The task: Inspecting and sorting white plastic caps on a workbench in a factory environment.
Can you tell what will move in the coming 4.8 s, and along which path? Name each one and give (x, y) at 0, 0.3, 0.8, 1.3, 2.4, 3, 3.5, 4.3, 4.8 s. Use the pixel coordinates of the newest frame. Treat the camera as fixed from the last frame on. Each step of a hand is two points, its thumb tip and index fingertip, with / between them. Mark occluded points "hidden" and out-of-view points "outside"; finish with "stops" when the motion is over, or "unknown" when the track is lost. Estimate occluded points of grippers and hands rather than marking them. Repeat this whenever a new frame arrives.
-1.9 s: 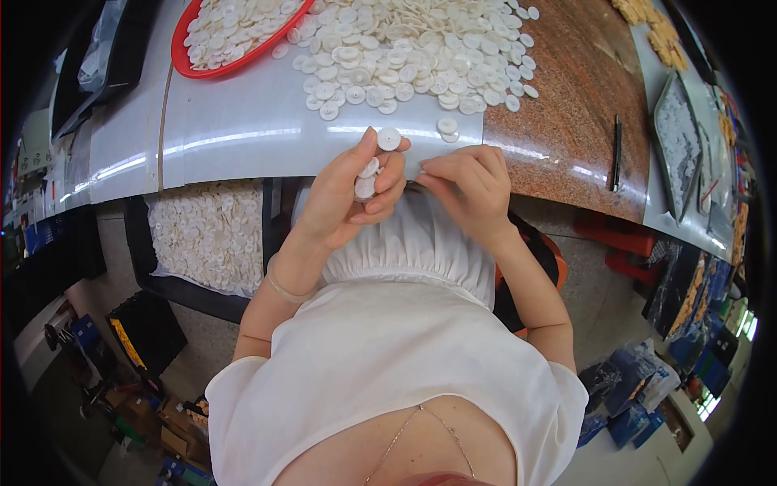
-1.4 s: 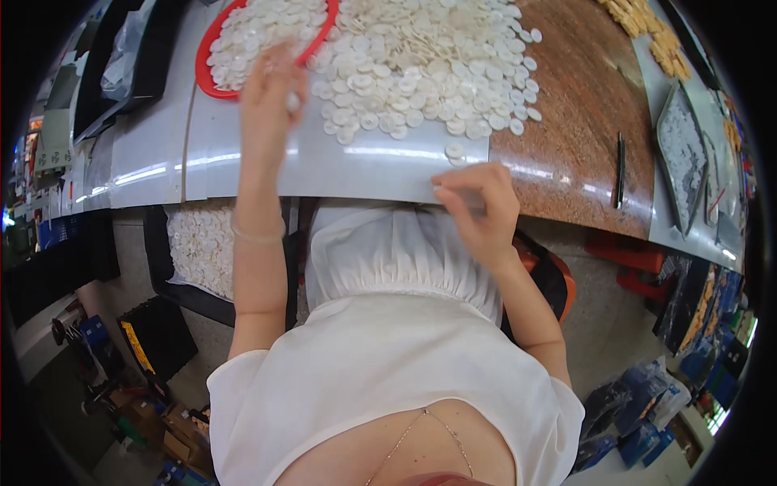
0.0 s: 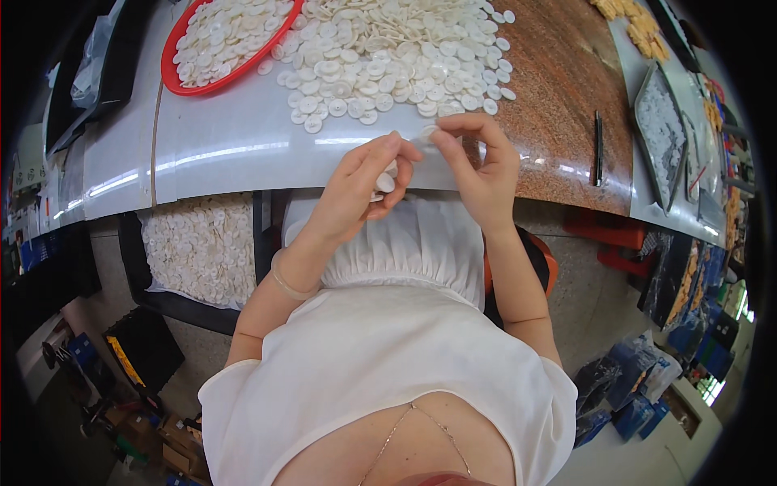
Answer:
handful of white plastic caps: (385, 181) (384, 191) (377, 188) (395, 190) (149, 116) hidden hidden hidden hidden
white plastic cap: (429, 132) (412, 151) hidden hidden hidden hidden hidden hidden hidden
white plastic cap: hidden hidden hidden hidden hidden (392, 145) (371, 151) (361, 148) hidden
white plastic cap: hidden hidden hidden hidden hidden hidden hidden (391, 144) (372, 159)
left hand: (388, 135)/(412, 167) (389, 135)/(424, 175) (380, 132)/(410, 164) (389, 134)/(427, 180) (138, 86)/(159, 74) (309, 180)/(299, 138) (387, 173)/(373, 138) (377, 145)/(390, 131) (346, 156)/(391, 152)
right hand: (441, 141)/(446, 129) (436, 152)/(438, 134) (428, 191)/(435, 178) (443, 128)/(449, 119) (447, 127)/(451, 120) (400, 145)/(404, 123) (424, 103)/(428, 81) (408, 149)/(411, 143) (424, 129)/(428, 114)

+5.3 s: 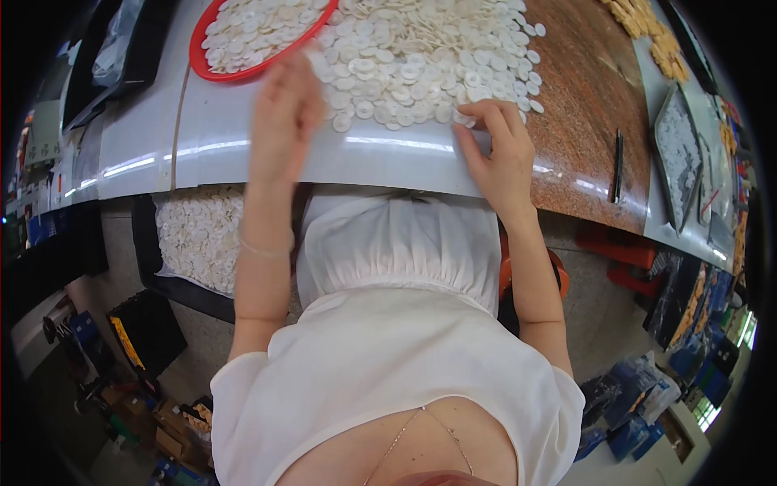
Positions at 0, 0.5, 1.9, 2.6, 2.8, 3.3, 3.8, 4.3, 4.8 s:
handful of white plastic caps: hidden (423, 164) (415, 166) (397, 162) (403, 158) (398, 149) (389, 152) (402, 170) (397, 169)
white plastic cap: (464, 117) (461, 134) hidden hidden hidden hidden hidden hidden hidden
white plastic cap: hidden hidden (439, 129) (424, 142) (414, 142) hidden hidden hidden hidden
white plastic cap: hidden hidden hidden hidden (446, 119) (413, 137) (409, 138) hidden hidden
white plastic cap: hidden hidden hidden hidden hidden (435, 121) (444, 127) (422, 143) (417, 138)
left hand: (301, 67)/(315, 52) (426, 130)/(448, 139) (418, 130)/(446, 138) (423, 157)/(431, 127) (422, 148)/(426, 124) (417, 148)/(426, 131) (423, 156)/(417, 134) (399, 134)/(431, 145) (392, 131)/(417, 147)
right hand: (461, 129)/(467, 111) (452, 151)/(487, 117) (459, 136)/(474, 118) (457, 122)/(456, 110) (456, 129)/(458, 116) (443, 136)/(444, 118) (443, 147)/(457, 116) (443, 135)/(446, 104) (438, 133)/(440, 111)

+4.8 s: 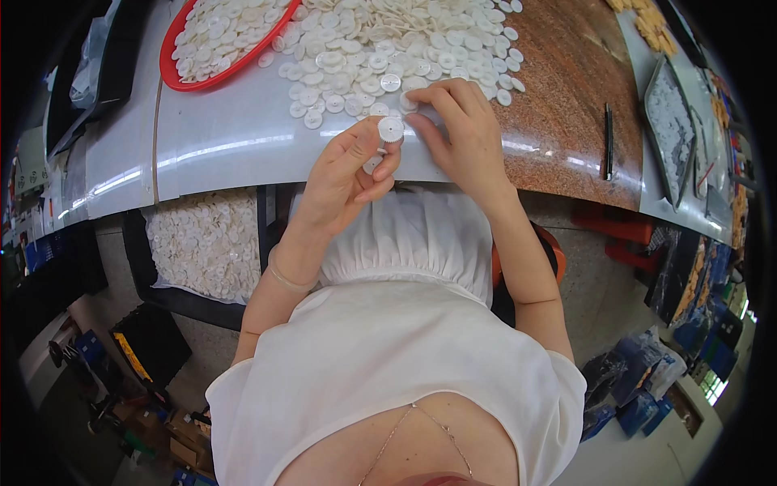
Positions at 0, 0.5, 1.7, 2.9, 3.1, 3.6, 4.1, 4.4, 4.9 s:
handful of white plastic caps: (373, 162) (190, 65) (196, 80) (328, 139) (207, 70) (366, 162) (347, 148) (357, 172) (377, 176)
white plastic cap: (409, 101) (408, 107) (414, 119) (352, 125) hidden hidden hidden hidden hidden
white plastic cap: hidden hidden hidden (404, 103) (410, 104) (394, 129) (356, 116) hidden hidden
left hand: (364, 123)/(393, 137) (178, 36)/(189, 23) (227, 48)/(219, 33) (347, 137)/(357, 112) (238, 45)/(238, 29) (368, 110)/(417, 138) (334, 101)/(383, 119) (358, 117)/(393, 141) (374, 121)/(426, 147)
right hand: (417, 120)/(416, 97) (415, 118)/(420, 107) (411, 131)/(415, 110) (406, 115)/(409, 97) (408, 118)/(414, 96) (397, 145)/(432, 95) (418, 176)/(416, 144) (431, 170)/(439, 146) (425, 104)/(418, 82)

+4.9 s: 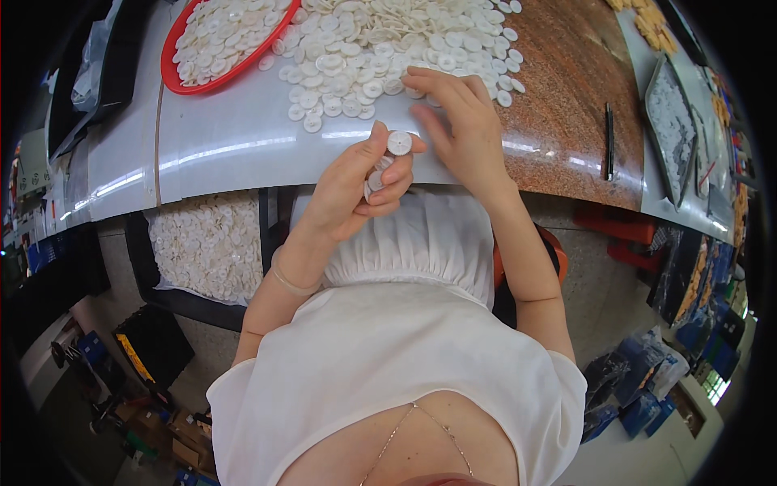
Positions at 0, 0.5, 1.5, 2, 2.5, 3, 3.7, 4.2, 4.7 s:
handful of white plastic caps: (378, 177) (375, 174) (394, 181) (384, 184) (369, 173) (307, 110) (392, 184) (388, 188) (418, 190)
white plastic cap: hidden hidden (407, 144) (394, 143) (376, 129) hidden hidden hidden hidden
white plastic cap: hidden hidden hidden (408, 97) (428, 113) (426, 110) (421, 159) (419, 147) hidden
left hand: (374, 123)/(427, 149) (370, 120)/(419, 144) (387, 129)/(427, 159) (362, 125)/(420, 156) (337, 108)/(395, 132) (306, 55)/(345, 57) (400, 140)/(435, 168) (406, 148)/(441, 147) (430, 143)/(456, 162)
right hand: (426, 105)/(419, 84) (425, 113)/(425, 98) (419, 121)/(419, 99) (408, 104)/(407, 90) (418, 120)/(416, 105) (426, 116)/(424, 100) (475, 117)/(476, 102) (464, 186)/(472, 161) (449, 165)/(462, 159)

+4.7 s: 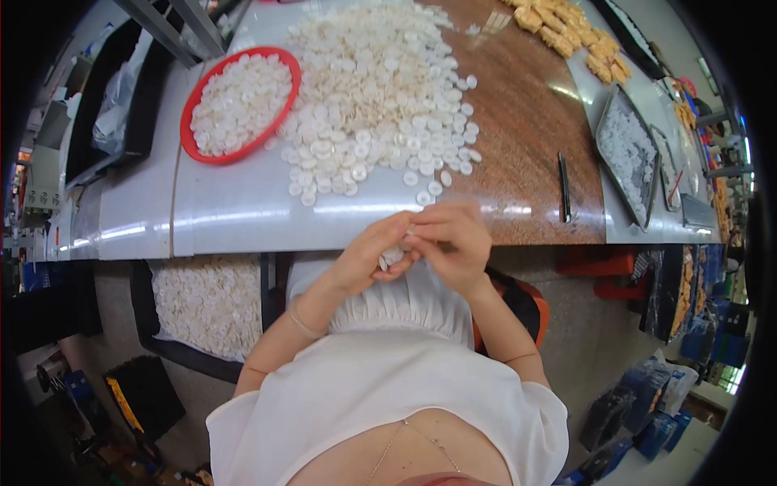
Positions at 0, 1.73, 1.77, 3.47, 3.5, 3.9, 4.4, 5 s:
handful of white plastic caps: (392, 255) (384, 231) (379, 234) (368, 224) (368, 225) (388, 233) (376, 224) (371, 233)
white plastic cap: hidden hidden hidden hidden hidden (405, 199) (383, 189) hidden
left hand: (399, 216)/(422, 230) (392, 202)/(415, 197) (390, 204)/(412, 197) (366, 183)/(398, 188) (367, 183)/(398, 189) (389, 190)/(420, 213) (359, 178)/(404, 199) (367, 185)/(387, 205)
right hand: (416, 232)/(424, 227) (704, 397)/(728, 375) unknown

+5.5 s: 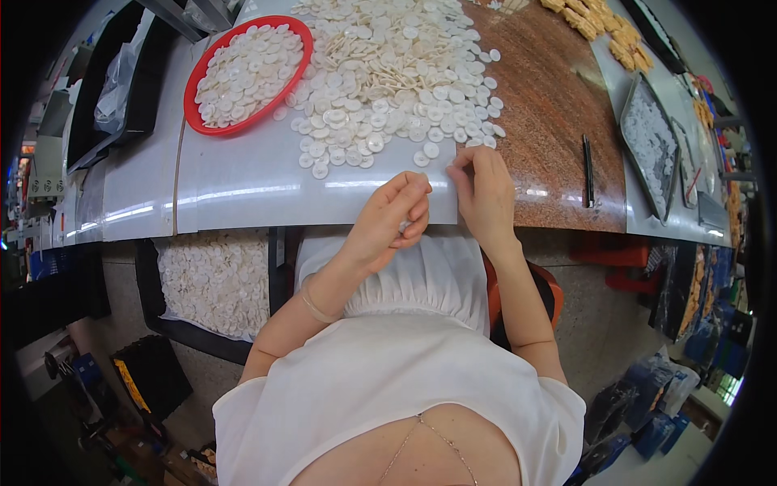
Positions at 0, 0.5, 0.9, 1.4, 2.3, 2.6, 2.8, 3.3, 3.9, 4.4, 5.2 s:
handful of white plastic caps: (404, 224) (409, 206) (401, 217) (400, 216) (346, 237) hidden hidden hidden hidden hidden hidden
white plastic cap: hidden (444, 181) (447, 212) (419, 187) hidden hidden hidden hidden hidden hidden hidden
white plastic cap: hidden hidden hidden hidden hidden hidden hidden (431, 149) (339, 185) (351, 186) hidden
left hand: (420, 181)/(427, 195) (427, 188)/(430, 191) (410, 178)/(420, 187) (394, 169)/(439, 194) (350, 201)/(356, 240) (244, 256)/(245, 267) (233, 257)/(221, 251) (408, 228)/(420, 216) (310, 191)/(345, 166) (315, 190)/(360, 168) (388, 154)/(391, 118)
right hand: (457, 170)/(463, 158) (451, 178)/(455, 160) (454, 223)/(454, 203) (452, 139)/(452, 122) (294, 72)/(292, 54) (372, 102)/(369, 89) (421, 103)/(419, 93) (437, 163)/(432, 143) (359, 164)/(340, 131) (414, 136)/(413, 119) (404, 139)/(403, 138)

